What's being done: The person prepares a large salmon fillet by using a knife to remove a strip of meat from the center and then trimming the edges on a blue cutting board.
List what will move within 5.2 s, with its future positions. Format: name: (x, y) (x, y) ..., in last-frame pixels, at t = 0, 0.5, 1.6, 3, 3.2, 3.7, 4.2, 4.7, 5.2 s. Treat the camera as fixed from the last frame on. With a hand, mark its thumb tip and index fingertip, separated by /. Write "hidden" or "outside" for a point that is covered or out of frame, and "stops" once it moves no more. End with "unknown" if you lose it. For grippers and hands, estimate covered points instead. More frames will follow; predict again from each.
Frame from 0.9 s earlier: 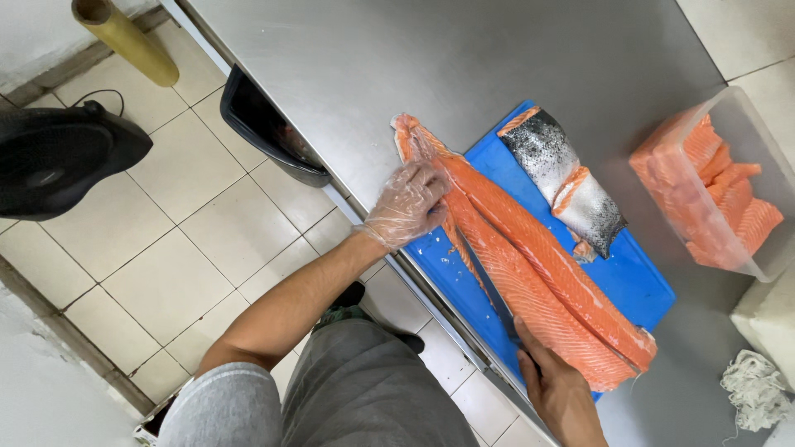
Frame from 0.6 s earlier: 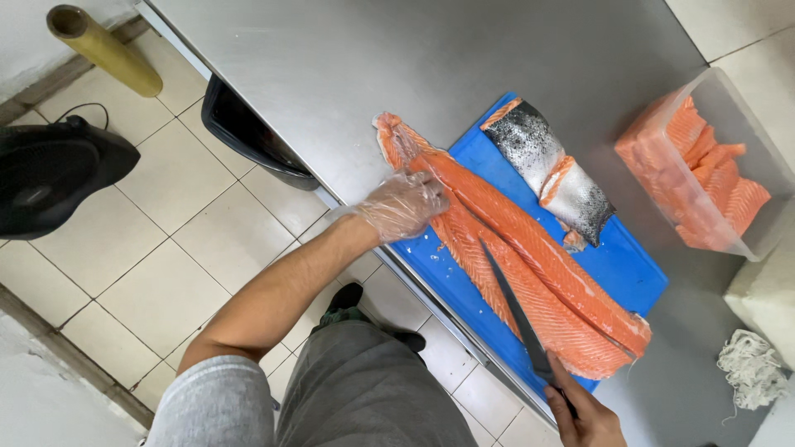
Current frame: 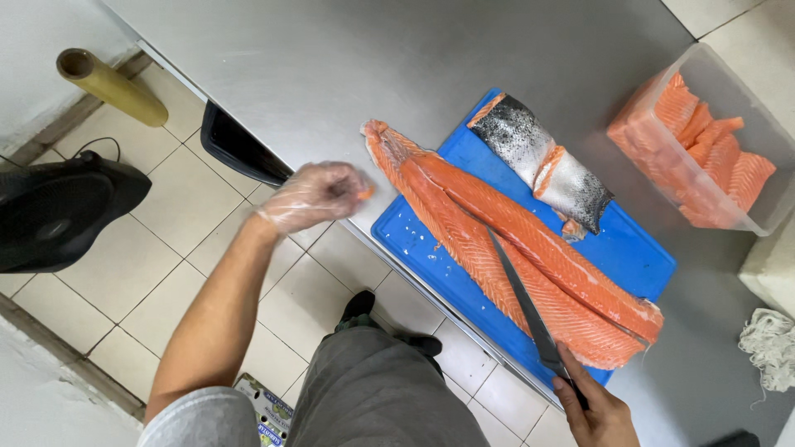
long black-handled knife: (542, 335) (540, 329) (634, 439) (591, 350) (591, 351) (590, 353) (588, 356) (596, 364) (627, 391)
short salmon trimming: hidden hidden hidden (572, 356) (572, 356) (572, 356) (571, 358) (580, 363) (594, 375)
left hand: (354, 210)/(366, 206) (273, 197)/(255, 175) (519, 382)/(546, 359) (569, 377)/(572, 367) (569, 377)/(570, 367) (566, 376)/(566, 368) (578, 380)/(576, 370) (590, 377)/(586, 372) (584, 379)/(587, 368)
right hand: (560, 393)/(564, 352) (561, 386)/(569, 351) outside (643, 379)/(613, 355) (642, 377)/(612, 354) (640, 378)/(611, 357) (638, 378)/(609, 359) (649, 389)/(618, 369) (679, 426)/(647, 398)

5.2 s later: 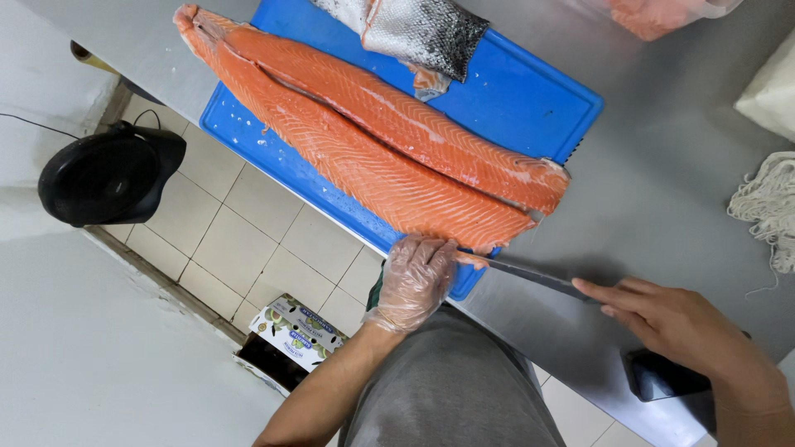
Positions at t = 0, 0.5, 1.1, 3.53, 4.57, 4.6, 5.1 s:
long black-handled knife: (553, 282) (557, 268) (531, 244) (385, 227) (184, 104) (183, 106) (216, 180)
left hand: (455, 263)/(455, 250) (456, 277)/(472, 279) (447, 262)/(450, 260) (113, 114)/(151, 133) (59, 213)/(69, 223) (62, 215)/(73, 225) (107, 199)/(120, 207)
right hand: (612, 319)/(578, 289) (618, 311)/(589, 277) (598, 268)/(559, 251) (385, 290)/(412, 239) (186, 140)/(186, 115) (187, 146)/(186, 121) (212, 233)/(216, 208)

